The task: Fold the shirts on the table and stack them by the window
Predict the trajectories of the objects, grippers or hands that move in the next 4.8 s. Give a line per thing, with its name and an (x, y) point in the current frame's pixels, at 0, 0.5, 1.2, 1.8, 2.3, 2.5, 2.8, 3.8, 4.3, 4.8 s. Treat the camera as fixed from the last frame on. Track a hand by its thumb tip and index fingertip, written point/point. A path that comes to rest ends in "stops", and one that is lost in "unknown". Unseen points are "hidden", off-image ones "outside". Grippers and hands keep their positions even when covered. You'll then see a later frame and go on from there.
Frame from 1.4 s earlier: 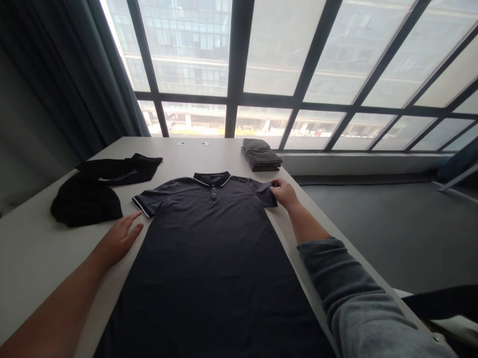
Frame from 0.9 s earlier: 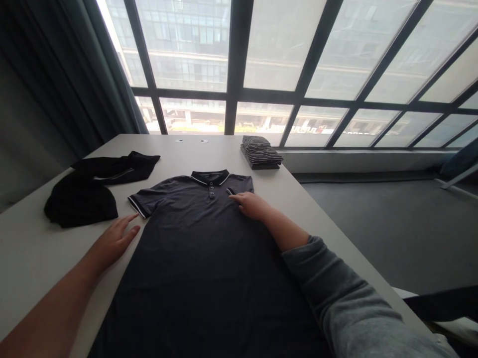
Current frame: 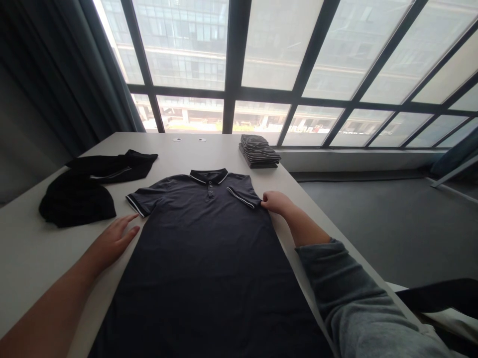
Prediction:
left hand: (136, 226)/(137, 215) (137, 227)/(138, 216) (138, 227)/(139, 217) (141, 229)/(144, 217) (142, 230)/(144, 217) (142, 229)/(143, 217) (142, 230)/(144, 217) (162, 245)/(169, 227) (171, 256)/(176, 236) (159, 351)/(176, 316)
right hand: (262, 203)/(263, 203) (263, 202)/(256, 204) (251, 191)/(249, 183) (247, 182)/(246, 178) (260, 206)/(257, 204) (262, 207)/(258, 204) (254, 190)/(251, 188) (255, 240)/(260, 221) (260, 295)/(253, 259) (244, 230)/(252, 213)

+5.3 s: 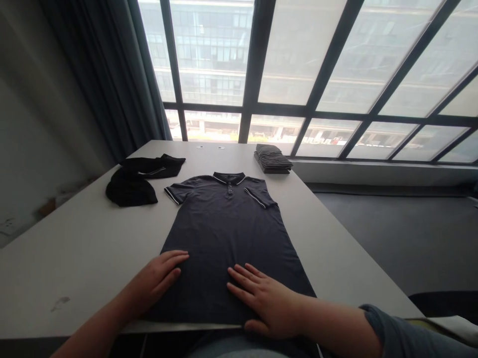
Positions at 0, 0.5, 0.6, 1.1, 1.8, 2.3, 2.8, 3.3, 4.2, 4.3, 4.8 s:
left hand: (179, 267)/(189, 255) (233, 246)/(237, 233) (255, 255)/(257, 236) (240, 306)/(255, 300) (178, 194)/(174, 191) unknown
right hand: (246, 333)/(225, 284) (261, 223)/(255, 211) (268, 218)/(259, 209) (264, 222)/(256, 217) (266, 222)/(259, 218) (271, 218)/(264, 215) (272, 217)/(265, 216) (272, 218)/(265, 217) (272, 220)/(264, 219) (271, 220)/(264, 220) (222, 206)/(215, 196)

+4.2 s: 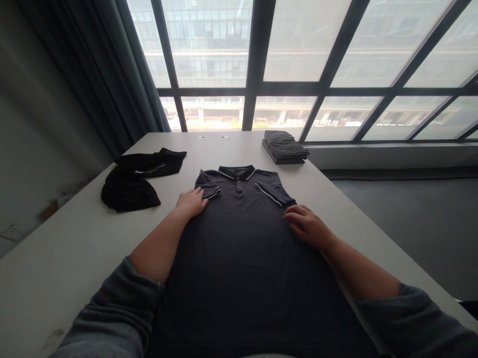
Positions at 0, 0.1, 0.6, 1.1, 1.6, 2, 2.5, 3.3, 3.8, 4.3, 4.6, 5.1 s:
left hand: (207, 199)/(206, 191) (206, 198)/(203, 190) (198, 212)/(197, 198) (203, 215)/(200, 199) (196, 213)/(193, 213) (206, 213)/(200, 201) (206, 214)/(201, 202) (207, 214)/(203, 202) (207, 214)/(202, 201) (195, 286)/(201, 257) (176, 318)/(186, 285) (154, 305)/(158, 291)
right hand: (291, 222)/(282, 221) (291, 222)/(282, 221) (233, 207)/(223, 196) (197, 185)/(198, 176) (197, 184)/(198, 175) (197, 183)/(199, 174) (201, 179)/(208, 170) (206, 176)/(207, 170) (210, 189)/(207, 180) (209, 199)/(206, 189) (214, 198)/(208, 188) (235, 268)/(219, 247)

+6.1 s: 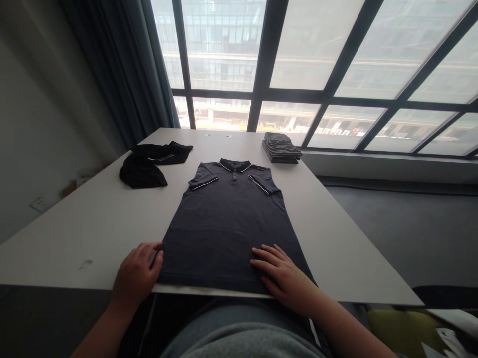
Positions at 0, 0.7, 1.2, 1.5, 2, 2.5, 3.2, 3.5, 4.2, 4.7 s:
dark navy polo shirt: (231, 212) (231, 212) (231, 218) (230, 216) (228, 217) (229, 219) (228, 216) (228, 216) (228, 216) (222, 217)
left hand: (160, 252)/(162, 247) (161, 252)/(161, 247) (160, 251)/(162, 247) (161, 251)/(162, 247) (161, 251)/(162, 247) (161, 251)/(163, 247) (160, 252)/(162, 246) (184, 256)/(190, 241) (179, 263)/(179, 244) (155, 270)/(155, 271)
right hand: (263, 276)/(249, 264) (258, 232)/(250, 213) (236, 194)/(241, 185) (231, 212)/(234, 198) (209, 265)/(198, 239) (230, 202)/(230, 191) (191, 296)/(179, 265) (204, 239)/(193, 228) (223, 202)/(222, 192) (189, 184)/(191, 183)

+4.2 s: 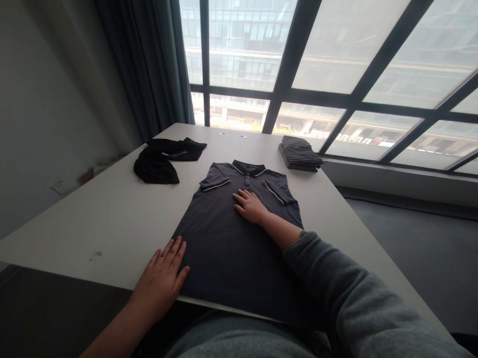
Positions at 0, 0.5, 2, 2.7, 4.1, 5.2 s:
dark navy polo shirt: (240, 223) (234, 223) (255, 224) (246, 217) hidden (245, 220)
left hand: (186, 266)/(187, 245) (161, 270)/(161, 271) (215, 274)/(230, 252) (220, 261)/(230, 236) (320, 295)/(331, 297) (246, 281)/(241, 282)
right hand: (235, 206)/(234, 195) (201, 184)/(203, 183) (240, 189)/(239, 184) (227, 177)/(231, 169) unknown

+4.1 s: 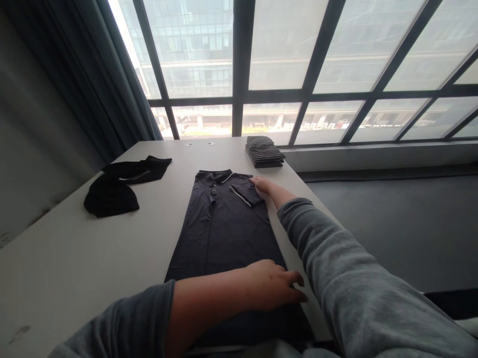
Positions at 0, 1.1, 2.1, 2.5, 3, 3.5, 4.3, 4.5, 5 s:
left hand: (291, 302)/(303, 300) (212, 310)/(205, 314) (221, 215)/(217, 201) (222, 214)/(226, 204) (220, 209)/(221, 202) (218, 212)/(219, 204) (219, 210)/(220, 201) (218, 209)/(219, 201) (219, 213)/(219, 201)

